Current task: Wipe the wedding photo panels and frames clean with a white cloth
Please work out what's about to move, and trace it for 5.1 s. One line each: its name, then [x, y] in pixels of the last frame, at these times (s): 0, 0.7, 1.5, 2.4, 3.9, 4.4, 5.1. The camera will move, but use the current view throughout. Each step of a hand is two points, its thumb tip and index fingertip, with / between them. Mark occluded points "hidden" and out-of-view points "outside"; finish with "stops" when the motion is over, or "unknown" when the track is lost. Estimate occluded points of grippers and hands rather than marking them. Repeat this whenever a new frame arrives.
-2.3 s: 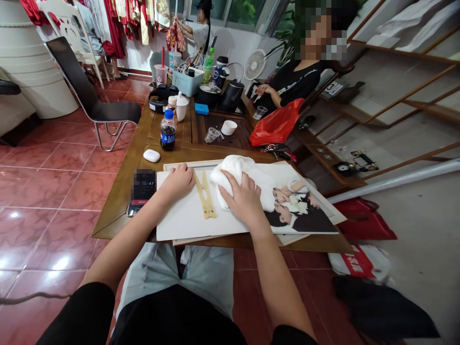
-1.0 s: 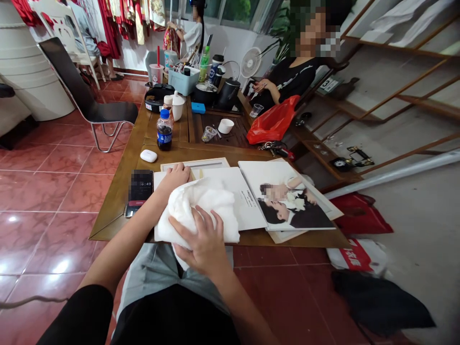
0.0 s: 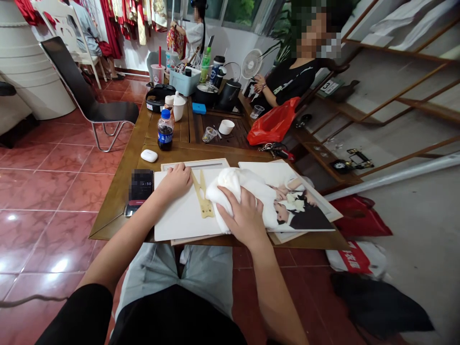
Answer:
white cloth: [239, 195] [239, 198] [238, 179] [224, 211] [220, 202] [197, 210] [249, 209]
right hand: [219, 203]/[219, 186] [221, 210]/[220, 191] [220, 186]/[222, 171] [203, 228]/[202, 206] [201, 219]/[197, 200] [174, 243]/[169, 220] [229, 223]/[228, 204]

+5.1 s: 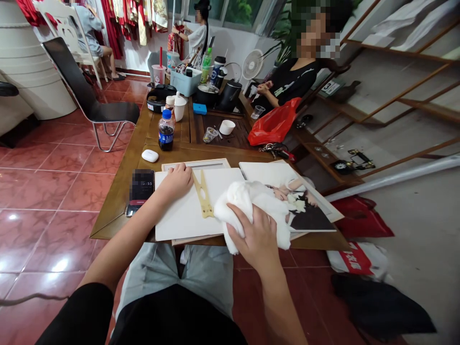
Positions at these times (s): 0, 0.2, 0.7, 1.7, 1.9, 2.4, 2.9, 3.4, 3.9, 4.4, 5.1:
white cloth: [250, 209] [243, 196] [237, 180] [222, 213] [223, 210] [222, 177] [229, 205] [199, 210] [226, 212] [240, 194] [241, 202]
right hand: [230, 223]/[228, 204] [224, 206]/[223, 189] [217, 188]/[219, 173] [202, 233]/[199, 211] [201, 224]/[201, 204] [201, 182]/[203, 169] [209, 216]/[207, 198] [175, 240]/[171, 218] [208, 231]/[205, 212] [220, 205]/[221, 188] [222, 214]/[221, 196]

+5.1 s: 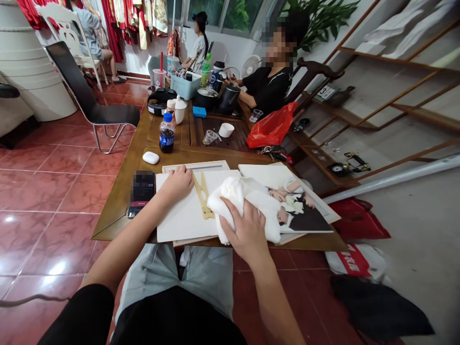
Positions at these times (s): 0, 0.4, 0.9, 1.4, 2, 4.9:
white cloth: [241, 203] [239, 192] [236, 183] [308, 178] [302, 192] [332, 206]
dark bridal photo panel with white back: [207, 204] [207, 204] [207, 204] [207, 204] [209, 204] [241, 207]
left hand: [191, 177]/[189, 177] [191, 177]/[189, 177] [190, 177]/[188, 176] [190, 176]/[189, 175] [179, 169]/[178, 167] [175, 224]/[190, 218]
right hand: [222, 215]/[222, 197] [221, 203]/[222, 187] [218, 191]/[219, 177] [278, 190]/[287, 172] [278, 191]/[282, 178] [282, 174]/[273, 161]

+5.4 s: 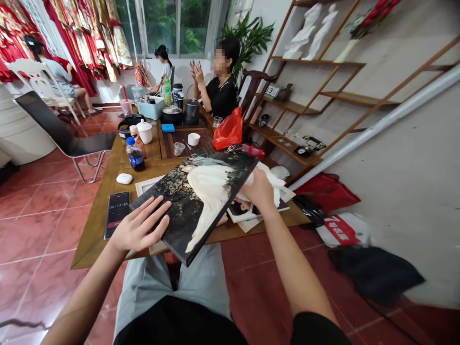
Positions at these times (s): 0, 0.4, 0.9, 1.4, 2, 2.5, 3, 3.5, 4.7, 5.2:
white cloth: [272, 182] [341, 213] [354, 252] [348, 253] [322, 249] [319, 248] [183, 210] [183, 210] [189, 207] [188, 207]
dark bridal photo panel with white back: [195, 198] [225, 185] [244, 181] [244, 187] [249, 189] [250, 191] stops
left hand: [160, 224]/[171, 224] [199, 201]/[211, 199] [232, 190]/[243, 189] [240, 203]/[251, 199] [251, 214]/[258, 209] [237, 217]/[238, 207] [161, 189]/[157, 179] [161, 191]/[163, 180] stops
right hand: [239, 180]/[249, 165] [313, 212]/[371, 206] [316, 251]/[392, 254] [308, 253]/[390, 256] [292, 254]/[360, 250] [282, 259]/[359, 263] [184, 228]/[176, 202] [172, 228]/[164, 206] [176, 220]/[173, 204] [174, 222]/[171, 205]

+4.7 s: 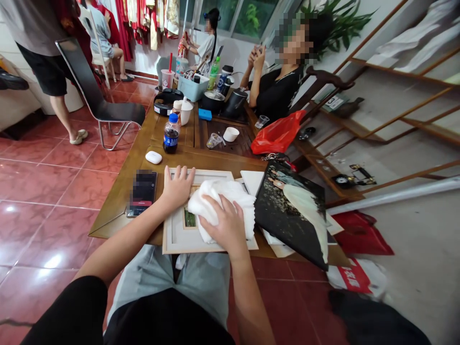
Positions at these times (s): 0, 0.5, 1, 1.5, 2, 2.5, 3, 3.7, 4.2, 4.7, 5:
white cloth: [221, 207] [218, 205] [217, 206] [216, 204] [213, 203] [211, 203] [212, 202] [223, 202] [224, 202] [195, 218] [208, 220]
left hand: [191, 182]/[194, 169] [189, 180]/[193, 167] [201, 170]/[190, 168] stops
right hand: [202, 216]/[202, 197] [200, 217]/[200, 198] [199, 218]/[199, 198] [200, 219]/[199, 200] [196, 221]/[195, 201] [195, 224]/[193, 202] [196, 224]/[195, 202] [203, 214]/[204, 197] [205, 215]/[204, 199] [181, 256]/[177, 233] [192, 252]/[190, 234]

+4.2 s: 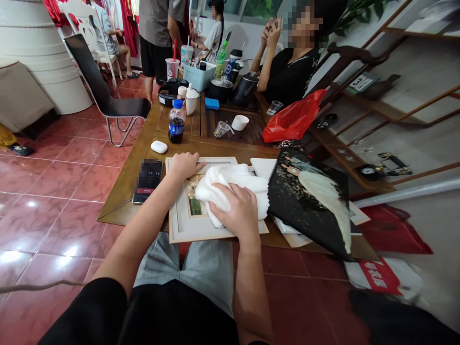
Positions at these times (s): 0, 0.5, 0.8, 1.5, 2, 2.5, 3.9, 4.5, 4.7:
white cloth: [231, 192] [202, 208] [215, 209] [209, 209] [210, 215] stops
dark bridal photo panel with white back: [309, 198] [309, 198] [309, 198] [309, 198] [311, 195] [315, 187] [305, 186] [305, 180] [304, 176]
right hand: [211, 202]/[210, 186] [186, 242]/[181, 219] [198, 239]/[195, 221] [193, 244]/[194, 210] [259, 195]/[276, 181] [287, 212]/[288, 190] [289, 224]/[291, 202] [284, 214]/[285, 191] [278, 205]/[280, 183]

